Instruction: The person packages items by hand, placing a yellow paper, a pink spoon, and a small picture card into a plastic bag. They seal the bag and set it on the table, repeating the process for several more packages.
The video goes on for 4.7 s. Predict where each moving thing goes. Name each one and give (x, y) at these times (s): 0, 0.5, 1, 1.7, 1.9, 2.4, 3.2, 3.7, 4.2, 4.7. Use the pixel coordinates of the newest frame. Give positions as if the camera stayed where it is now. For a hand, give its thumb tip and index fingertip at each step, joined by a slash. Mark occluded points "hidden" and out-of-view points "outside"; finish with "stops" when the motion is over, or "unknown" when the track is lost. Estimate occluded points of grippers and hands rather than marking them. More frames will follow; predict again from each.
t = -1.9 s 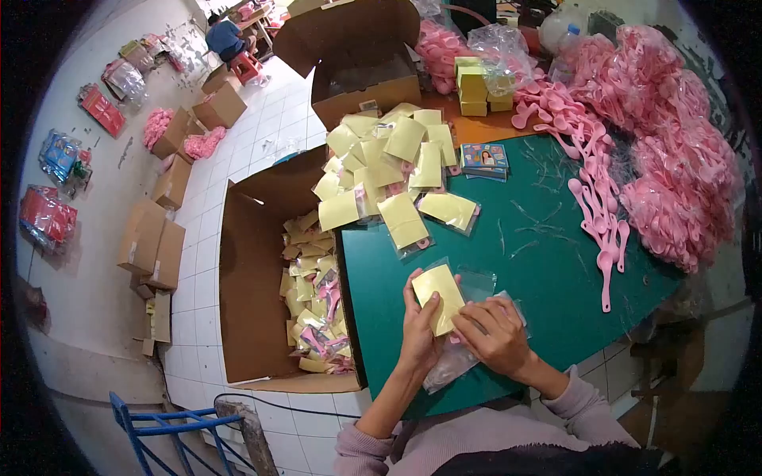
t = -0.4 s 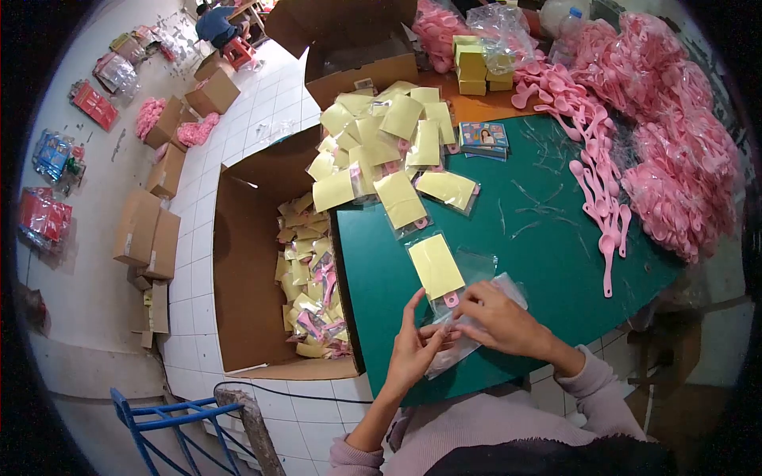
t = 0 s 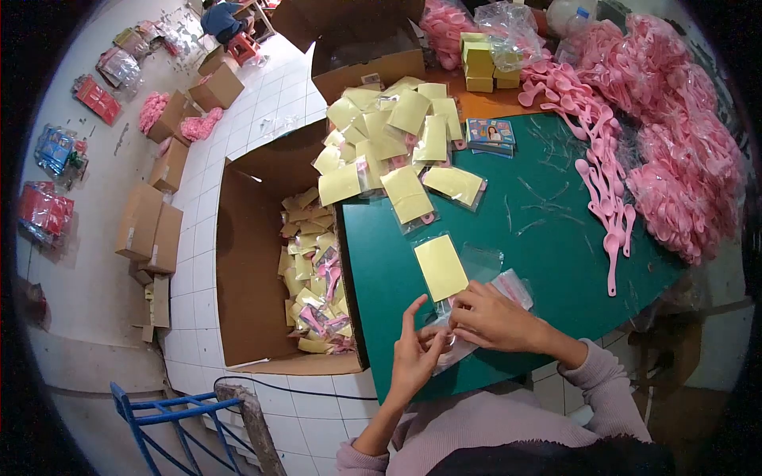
bagged yellow card and spoon: (442, 273) (442, 275) (443, 274) (448, 285) (455, 287) (454, 288) (446, 290) (317, 198) (281, 206) hidden
bagged yellow card and spoon: (341, 184) (341, 184) (341, 184) (341, 184) (341, 184) (341, 184) (341, 184) (341, 184) (317, 211) hidden
left hand: (445, 333)/(425, 301) (436, 334)/(414, 306) (435, 324)/(426, 305) (447, 333)/(441, 309) (451, 333)/(444, 323) (454, 330)/(444, 328) (442, 321)/(433, 299) (309, 219)/(303, 208) (277, 226)/(278, 215) (327, 160)/(315, 169)
right hand: (458, 336)/(458, 323) (458, 340)/(453, 330) (504, 328)/(501, 316) (479, 313)/(475, 303) (484, 323)/(480, 311) (480, 316)/(482, 309) (474, 306)/(466, 292) (479, 304)/(472, 295) (499, 293)/(493, 286) (498, 290)/(492, 284)

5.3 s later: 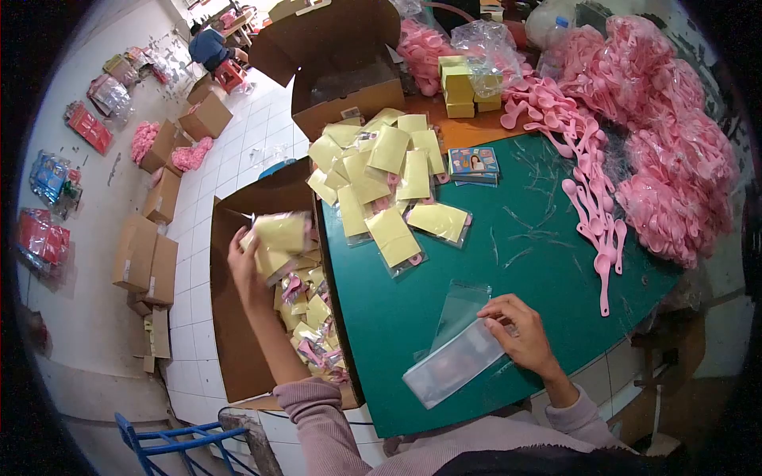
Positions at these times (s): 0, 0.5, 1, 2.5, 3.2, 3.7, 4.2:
bagged yellow card and spoon: (394, 239) (394, 239) (394, 239) (394, 239) (394, 239) (394, 239) (408, 261)
bunch of yellow packages: (325, 154) (325, 154) (281, 192) hidden hidden hidden hidden
bunch of yellow packages: (352, 213) (352, 213) (352, 213) (357, 213) (304, 215) (272, 319) hidden
left hand: (255, 236)/(242, 228) (322, 159)/(318, 166) (265, 193)/(264, 189) (378, 202)/(337, 189) (309, 229)/(311, 218) (276, 280)/(234, 269) (410, 260)/(383, 222)
right hand: (490, 322)/(484, 315) (494, 317)/(490, 311) (497, 313)/(492, 305) (487, 317)/(481, 307) (484, 312)/(478, 302) stops

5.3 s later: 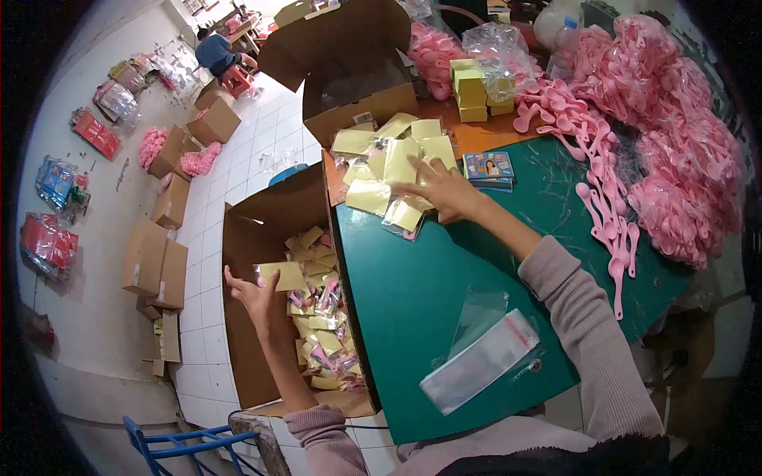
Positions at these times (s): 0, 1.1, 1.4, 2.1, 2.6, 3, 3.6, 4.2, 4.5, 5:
bunch of yellow packages: (369, 198) (377, 228) (284, 255) hidden hidden hidden hidden hidden hidden hidden
bunch of yellow packages: (401, 162) (401, 162) (419, 160) (308, 222) hidden hidden hidden hidden hidden hidden
bagged yellow card and spoon: hidden (386, 172) (386, 172) (386, 169) (375, 200) (272, 254) hidden hidden hidden hidden
bunch of yellow packages: hidden (394, 127) (394, 127) (394, 127) (394, 127) (391, 127) (399, 128) (312, 203) (295, 293) hidden
bunch of yellow packages: hidden (418, 155) (418, 155) (418, 155) (418, 155) (418, 155) (418, 155) (418, 155) (430, 155) (313, 221)
bagged yellow card and spoon: (354, 143) (354, 143) (354, 143) (354, 143) (354, 143) (354, 143) (354, 143) (354, 143) (354, 143) (336, 148)
left hand: (276, 268)/(239, 262) (381, 237)/(376, 211) (281, 263)/(265, 244) (304, 234)/(301, 226) (366, 215)/(375, 213) (267, 249)/(259, 248) (370, 197)/(368, 188) (314, 213)/(308, 199) (284, 278)/(257, 264) (324, 239)/(327, 227)
right hand: (432, 206)/(406, 187) (400, 231)/(386, 217) (420, 195)/(418, 161) (389, 194)/(386, 166) (378, 220)/(384, 211) (387, 152)/(383, 125) (413, 134)/(416, 122) (385, 180)/(397, 135) (422, 174)/(422, 141) (326, 184)/(340, 165)

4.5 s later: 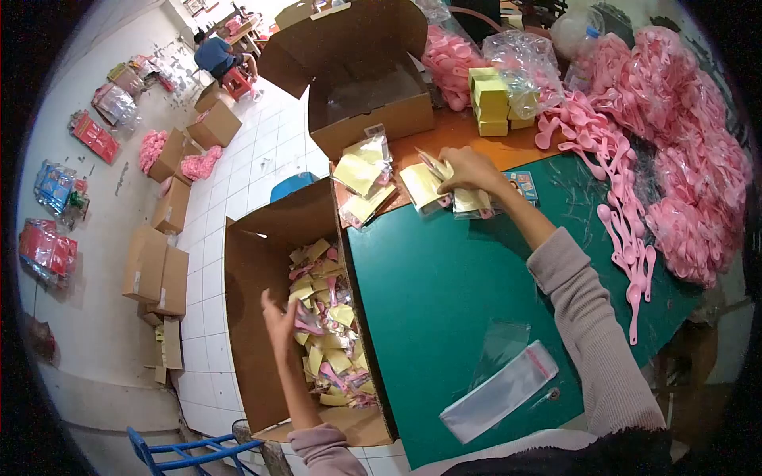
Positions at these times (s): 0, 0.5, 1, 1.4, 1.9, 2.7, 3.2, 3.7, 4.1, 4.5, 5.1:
bunch of yellow packages: (467, 192) (331, 267) hidden hidden hidden hidden hidden hidden hidden hidden hidden
bagged yellow card and spoon: (356, 174) (349, 168) (360, 144) (286, 249) hidden hidden hidden hidden hidden hidden hidden
bagged yellow card and spoon: (370, 149) (370, 149) (370, 149) (363, 157) (317, 171) hidden hidden hidden hidden hidden hidden
bagged yellow card and spoon: (423, 186) (423, 186) (423, 186) (423, 186) (423, 186) (454, 178) (464, 178) stops
pink plastic spoon: (633, 308) (633, 308) (633, 308) (633, 308) (633, 308) (634, 304) (634, 301) (611, 272) (541, 337) (520, 359) (481, 380)
clear plastic bag: (502, 345) (502, 345) (502, 345) (502, 345) (502, 345) (502, 345) (491, 357) (491, 351) (482, 359) (492, 360) (483, 357)
left hand: (291, 300)/(262, 286) (337, 267)/(339, 252) (302, 250)/(307, 237) (282, 265)/(282, 254) (293, 254)/(297, 243) (389, 351)/(382, 332) (483, 380)/(483, 343) (480, 356)/(475, 327) (486, 360)/(485, 347) (490, 366)/(487, 348) (488, 339)/(504, 338)
right hand: (441, 194)/(441, 158) (338, 208)/(352, 183) (376, 153)/(385, 148) (370, 168)/(377, 140) (347, 167)/(353, 164) (487, 195)/(475, 179) (622, 315)/(633, 292) (608, 292)/(614, 267) (560, 347)/(553, 327) (552, 351)/(545, 344) (521, 334)/(511, 326)

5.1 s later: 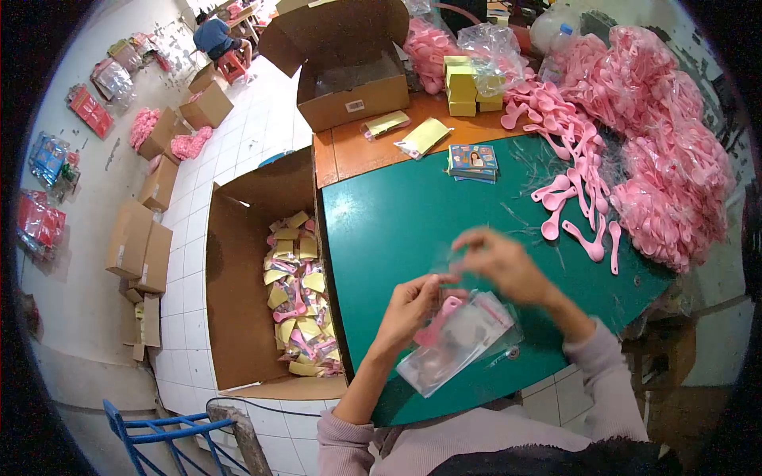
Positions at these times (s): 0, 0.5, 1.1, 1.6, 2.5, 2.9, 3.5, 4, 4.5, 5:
pink plastic spoon: (436, 324) (430, 317) (420, 323) (430, 326) (426, 329) (444, 307) (436, 324) (427, 260) hidden hidden
clear plastic bag: (439, 303) (437, 289) (438, 302) (446, 304) (441, 306) (460, 305) (446, 314) (412, 252) stops
picture card with yellow back: (473, 158) (484, 157) (478, 238) (464, 294) (445, 302) (441, 305) (436, 308) (407, 237) stops
left hand: (441, 279)/(458, 284) (425, 266)/(445, 268) (432, 269)/(447, 280) (447, 283)/(453, 292) (436, 286)/(441, 284) (458, 297)/(429, 256) (422, 316)/(420, 299) (411, 302)/(401, 283) (392, 298)/(390, 288) (396, 294)/(389, 279)
right hand: (470, 269)/(461, 265) (502, 150)/(508, 141) (508, 220)/(509, 212) (485, 272)/(484, 260) (473, 276)/(470, 276) (455, 312)/(449, 294) (466, 297)/(461, 292) (444, 307)/(432, 289) (420, 306)/(419, 294) (411, 312)/(410, 302)

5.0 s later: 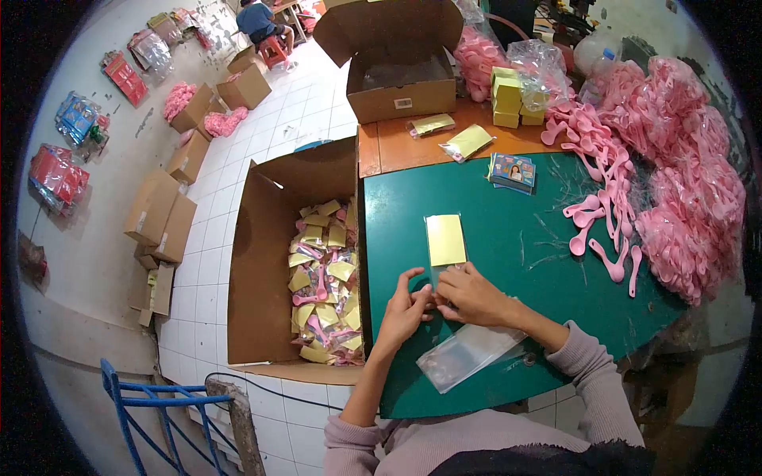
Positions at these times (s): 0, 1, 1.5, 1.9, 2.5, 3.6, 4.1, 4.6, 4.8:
pink plastic spoon: hidden (463, 273) (467, 279) (466, 282) (428, 259) stops
clear plastic bag: (448, 250) (450, 256) (449, 258) (449, 259) (421, 236) stops
picture card with yellow back: (446, 239) (449, 248) (449, 253) (449, 255) (421, 230) stops
pink plastic spoon: (581, 239) (581, 239) (581, 239) (581, 239) (579, 240) (507, 286) (483, 312) (449, 333) (440, 326)
clear plastic bag: hidden hidden hidden hidden (475, 339) (469, 324) (461, 331) (452, 319) (447, 308)
left hand: (428, 289)/(422, 273) (438, 293)/(437, 277) (442, 284)/(433, 278) (440, 284)/(438, 277) (455, 323)/(452, 303) (466, 311)/(458, 303) (473, 312)/(480, 319) (455, 285)/(471, 291) (439, 274)/(456, 277)
right hand: (441, 308)/(441, 298) (472, 289)/(473, 279) (472, 278)/(477, 274) (471, 280)/(469, 262) (583, 240)/(577, 227) (531, 271)/(530, 266) (500, 294)/(508, 271) (505, 257)/(486, 263) (529, 168)/(538, 159)

